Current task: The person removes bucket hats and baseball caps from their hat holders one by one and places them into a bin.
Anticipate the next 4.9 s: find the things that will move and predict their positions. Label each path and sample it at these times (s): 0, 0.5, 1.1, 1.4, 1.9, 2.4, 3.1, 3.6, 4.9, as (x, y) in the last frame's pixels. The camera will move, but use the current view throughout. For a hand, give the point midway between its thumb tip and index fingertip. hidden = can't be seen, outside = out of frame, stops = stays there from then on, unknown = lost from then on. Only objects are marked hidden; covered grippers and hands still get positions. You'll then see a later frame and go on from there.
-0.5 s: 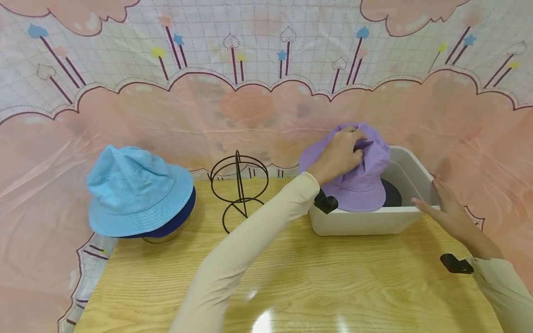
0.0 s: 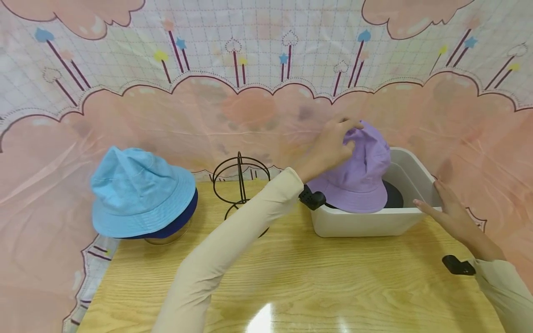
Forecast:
left hand: (351, 134) (332, 130) (285, 120) (261, 119) (228, 124) (203, 129) (162, 137) (140, 145) (120, 150)

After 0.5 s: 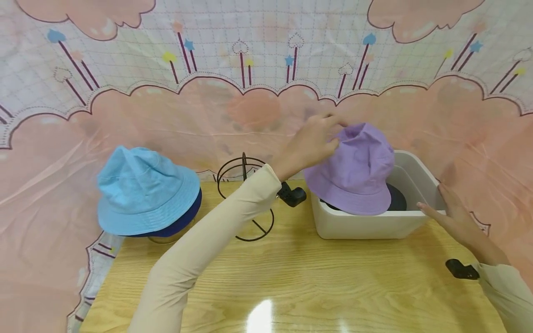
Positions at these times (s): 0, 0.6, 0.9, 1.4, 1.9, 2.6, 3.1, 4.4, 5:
light blue bucket hat: (147, 191) (147, 191) (147, 191) (147, 191) (147, 191) (147, 191) (147, 191) (143, 190) (144, 180)
left hand: (336, 131) (290, 121) (267, 119) (235, 124) (210, 129) (170, 136) (148, 144) (128, 149) (121, 138)

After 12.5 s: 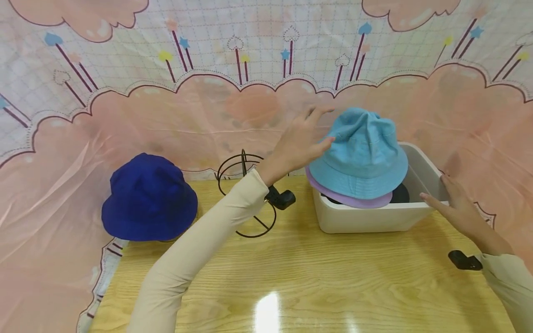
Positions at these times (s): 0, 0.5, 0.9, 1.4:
left hand: (329, 123) (279, 122) (247, 120) (216, 126)

